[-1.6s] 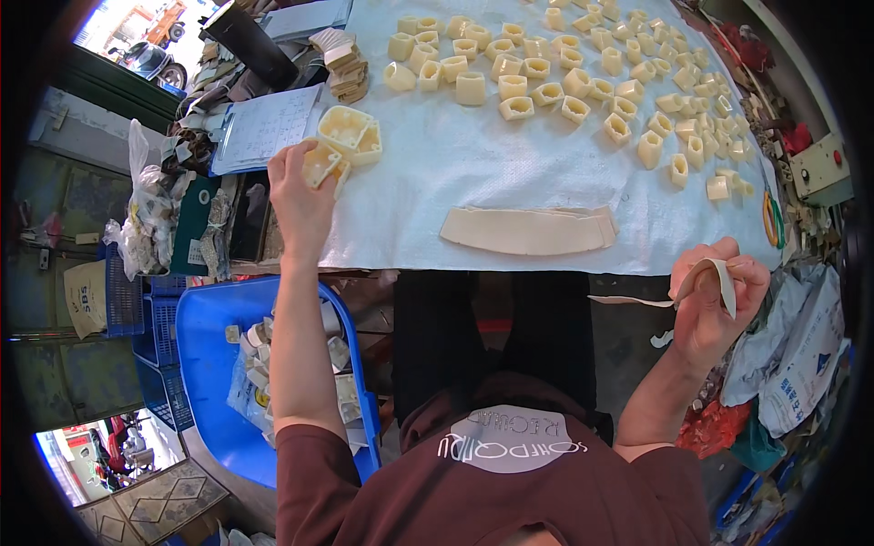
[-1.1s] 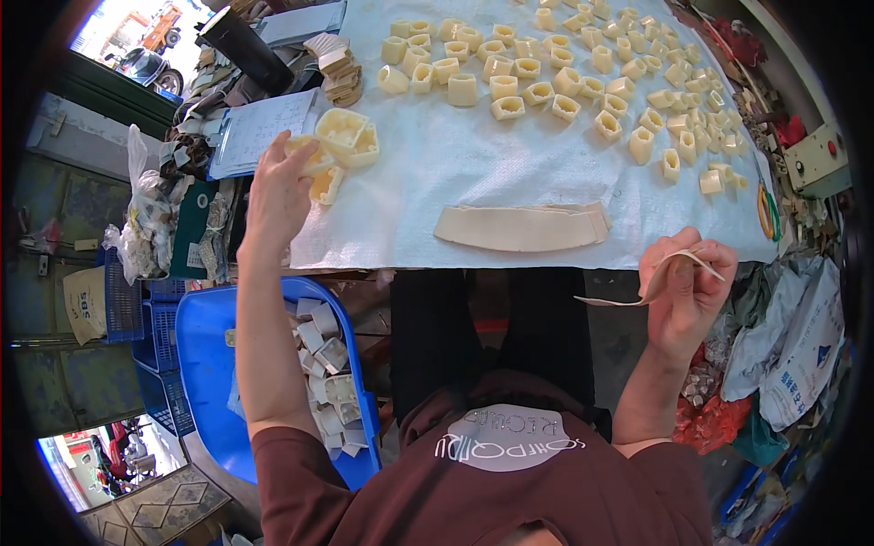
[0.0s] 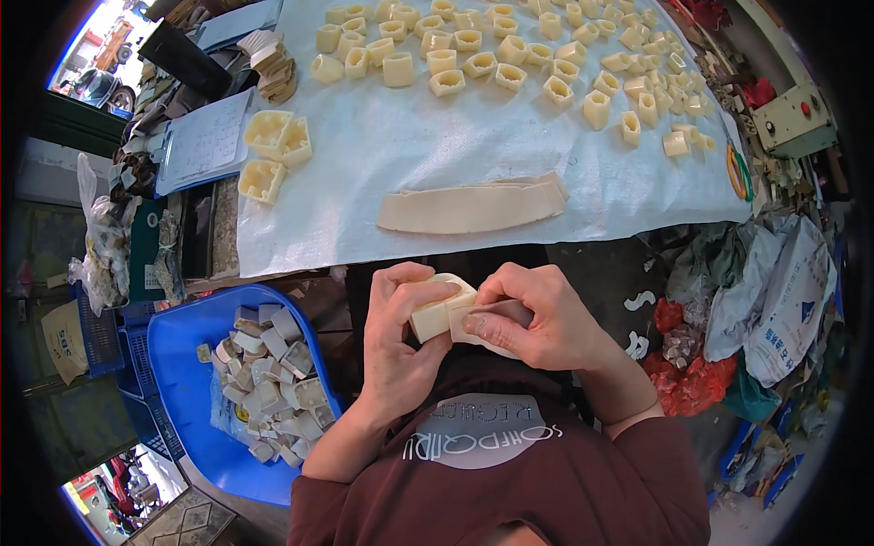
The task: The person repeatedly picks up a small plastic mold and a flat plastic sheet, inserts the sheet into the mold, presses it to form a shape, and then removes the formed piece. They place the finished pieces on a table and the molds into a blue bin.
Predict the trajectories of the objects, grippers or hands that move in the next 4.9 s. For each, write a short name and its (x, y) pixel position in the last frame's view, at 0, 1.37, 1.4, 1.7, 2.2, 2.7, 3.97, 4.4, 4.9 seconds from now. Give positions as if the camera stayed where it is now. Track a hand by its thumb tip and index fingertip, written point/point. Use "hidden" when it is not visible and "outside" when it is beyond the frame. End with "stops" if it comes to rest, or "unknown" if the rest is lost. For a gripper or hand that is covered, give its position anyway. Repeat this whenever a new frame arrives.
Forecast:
cream plastic heel-shaped mold: (440, 308) (436, 297) (436, 294) (448, 297) (446, 328) (449, 303) (456, 329) (449, 299) (468, 311)
beige flexible strip: (485, 325) (479, 306) (480, 304) (508, 288) (511, 285) (537, 277) (498, 317) (487, 302) (485, 299)
left hand: (451, 331)/(452, 290) (457, 324)/(447, 292) (458, 324)/(449, 292) (468, 347)/(457, 310) (449, 388)/(445, 349) (485, 342)/(447, 311) (481, 379)/(467, 329) (486, 331)/(435, 264) (491, 331)/(468, 271)
right hand: (471, 328)/(483, 309) (468, 394)/(482, 355) (456, 398)/(466, 358) (499, 343)/(474, 246) (504, 291)/(487, 272) (492, 291)/(483, 265) (499, 303)/(506, 295) (502, 296)/(512, 285) (495, 342)/(507, 307)

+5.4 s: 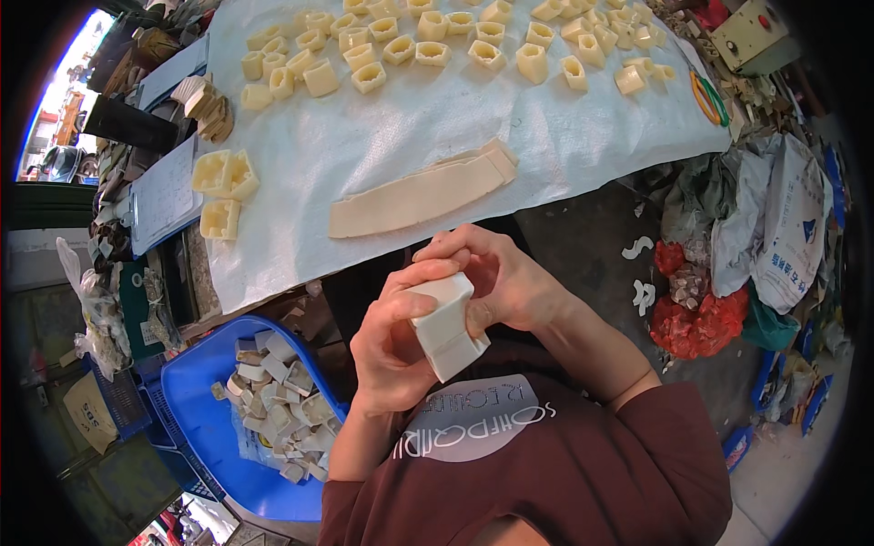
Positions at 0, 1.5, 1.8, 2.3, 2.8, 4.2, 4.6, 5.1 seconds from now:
cream plastic heel-shaped mold: (448, 325) (413, 290) (406, 296) (411, 323) (422, 327) (426, 313) (404, 275) (418, 269)
beige flexible strip: (448, 325) (413, 290) (406, 296) (411, 323) (422, 327) (425, 307) (404, 275) (418, 269)
left hand: (477, 358)/(440, 301) (364, 314)/(377, 233) (389, 299)/(393, 240) (378, 287)/(411, 253) (339, 284)/(401, 233) (436, 311)/(402, 239) (351, 302)/(355, 229) (422, 290)/(387, 223)
right hand: (471, 341)/(412, 246) (422, 347)/(405, 243) (415, 346)/(400, 252) (428, 377)/(394, 279) (406, 272)/(402, 289) (420, 307)/(404, 261) (419, 315)/(382, 253) (428, 292)/(414, 221)

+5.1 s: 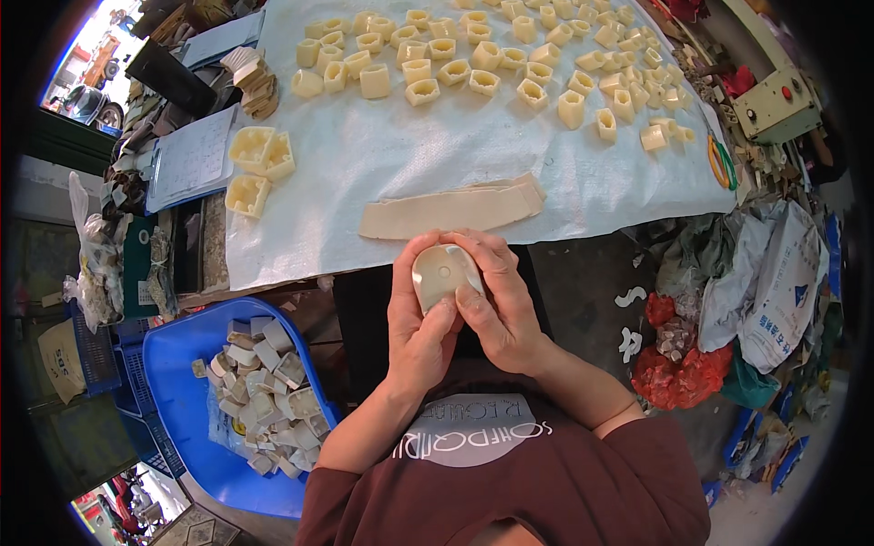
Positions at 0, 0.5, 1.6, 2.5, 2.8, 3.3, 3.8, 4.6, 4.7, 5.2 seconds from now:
cream plastic heel-shaped mold: (447, 278) (439, 287) (457, 302) (407, 301) (305, 323) (240, 371) hidden hidden hidden hidden
cream plastic heel-shaped mold: (247, 195) (247, 195) (247, 195) (247, 195) (247, 195) (247, 195) (247, 195) (247, 195) (247, 195) (213, 211)
beige flexible strip: (447, 278) (439, 287) (457, 302) (410, 307) (305, 323) (240, 371) hidden hidden hidden hidden
beige flexible strip: (453, 212) (453, 212) (453, 212) (453, 212) (453, 212) (449, 210) (446, 209) (678, 180) (692, 187) (610, 227)
left hand: (447, 299)/(422, 231) (429, 287)/(423, 242) (464, 310)/(462, 259) (419, 313)/(404, 273) (296, 342)/(319, 291) (249, 376)/(228, 361) (254, 348)/(236, 329) (395, 237)/(402, 206) (345, 222)/(341, 194) (208, 224)/(203, 212)
right hand: (455, 300)/(451, 233) (457, 301)/(449, 246) (475, 287)/(445, 257) (458, 296)/(446, 246) (456, 254)/(460, 235) (431, 246)/(433, 226) (430, 222)/(429, 217) (718, 163)/(703, 154) (732, 172)/(712, 162) (653, 186)/(644, 183)

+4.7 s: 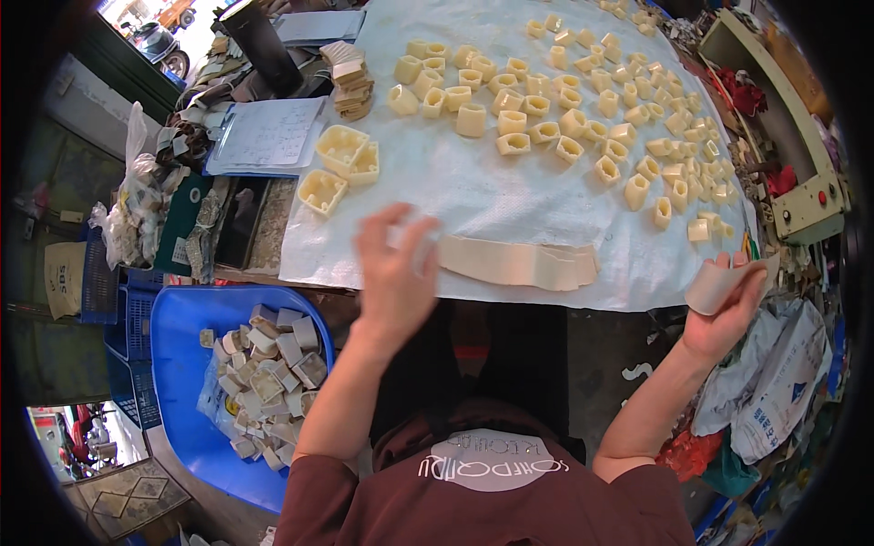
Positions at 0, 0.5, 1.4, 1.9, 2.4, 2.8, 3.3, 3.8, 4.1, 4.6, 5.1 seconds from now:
cream plastic heel-shaped mold: (321, 191) (281, 195) (476, 345) (482, 347) (465, 332) (475, 340) (479, 367) (491, 360) (488, 354) (482, 342) (489, 372)
beige flexible strip: (724, 283) (652, 308) (511, 360) (514, 353) (498, 342) (519, 353) (531, 339) (546, 332) (555, 326) (542, 328) (518, 363)
left hand: (418, 248)/(424, 221) (272, 206)/(269, 193) (475, 370)/(482, 338) (479, 368)/(487, 339) (485, 360)/(474, 338) (491, 383)/(481, 362) (480, 418)/(474, 396) (503, 406)/(485, 373) (499, 396)/(479, 375) (518, 376)/(482, 311) (495, 423)/(498, 373)
right hand: (760, 276)/(745, 265) (700, 283)/(692, 278) (500, 369)/(521, 361) (499, 364)/(519, 355) (508, 378)/(545, 362) (488, 391)/(488, 336) (534, 341)/(522, 330) (528, 343)/(513, 317) (541, 338)/(528, 318) (526, 340)/(522, 325) (528, 352)/(526, 339)

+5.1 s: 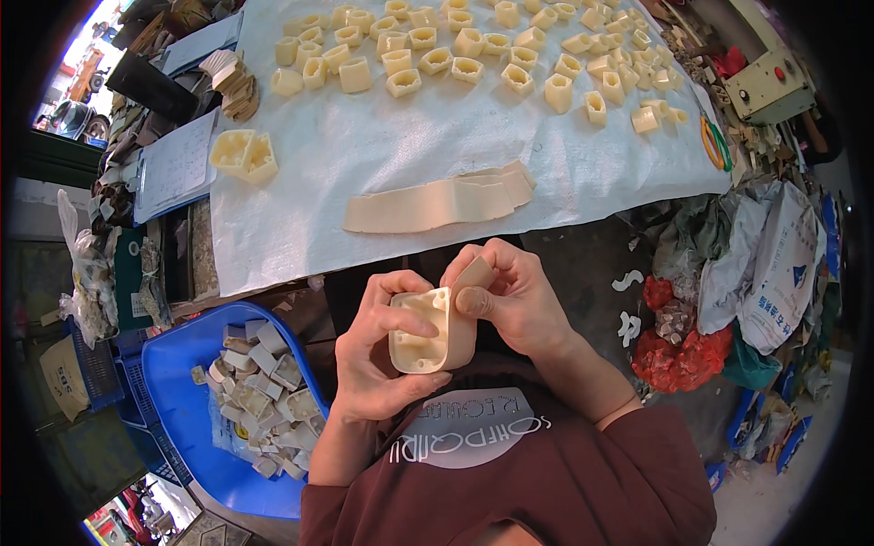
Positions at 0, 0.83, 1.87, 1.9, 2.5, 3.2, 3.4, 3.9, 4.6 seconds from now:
cream plastic heel-shaped mold: (423, 330) (428, 310) (444, 279) (441, 282) (418, 283) (420, 297) (417, 313) (435, 316) (413, 293)
beige flexible strip: (463, 311) (445, 294) (444, 279) (441, 282) (418, 283) (420, 297) (417, 313) (435, 316) (413, 293)
left hand: (449, 384)/(431, 329) (457, 324)/(419, 262) (451, 347)/(395, 228) (458, 345)/(390, 230) (421, 314)/(403, 235) (380, 282)/(410, 238) (380, 273)/(419, 248) (353, 271)/(416, 233) (399, 283)/(394, 238)
right hand: (459, 298)/(460, 283) (455, 330)/(470, 307) (464, 323)/(411, 241) (455, 315)/(414, 238) (430, 319)/(419, 235) (424, 357)/(415, 255) (428, 372)/(408, 268) (432, 257)/(419, 272) (456, 297)/(416, 248)

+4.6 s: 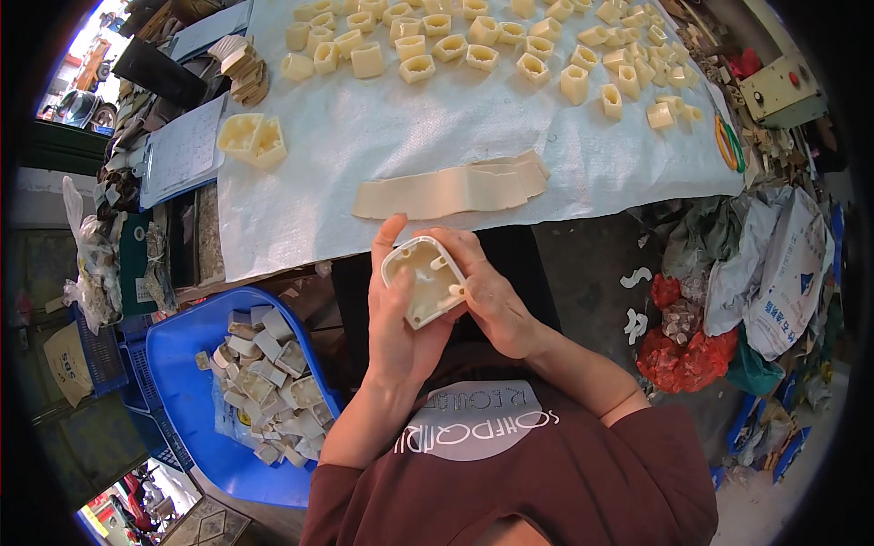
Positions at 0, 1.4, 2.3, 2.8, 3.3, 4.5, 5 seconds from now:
cream plastic heel-shaped mold: (423, 281) (447, 249) (446, 271) (462, 326) (453, 289) hidden hidden
beige flexible strip: (423, 281) (447, 249) (446, 271) (465, 329) (453, 289) hidden hidden
beige flexible strip: (452, 190) (452, 190) (452, 190) (452, 190) (452, 190) (452, 187) (549, 146)
left hand: (410, 271)/(406, 224) (453, 293)/(425, 216) (455, 293)/(433, 232) (463, 318)/(466, 262) (444, 272)/(440, 245) (256, 404)/(232, 398) (318, 244)/(303, 209)
right hand: (468, 287)/(429, 235) (451, 295)/(463, 203) (467, 284)/(449, 235) (446, 301)/(447, 295) (462, 290)/(444, 237) (443, 206)/(435, 190) (549, 133)/(571, 118)

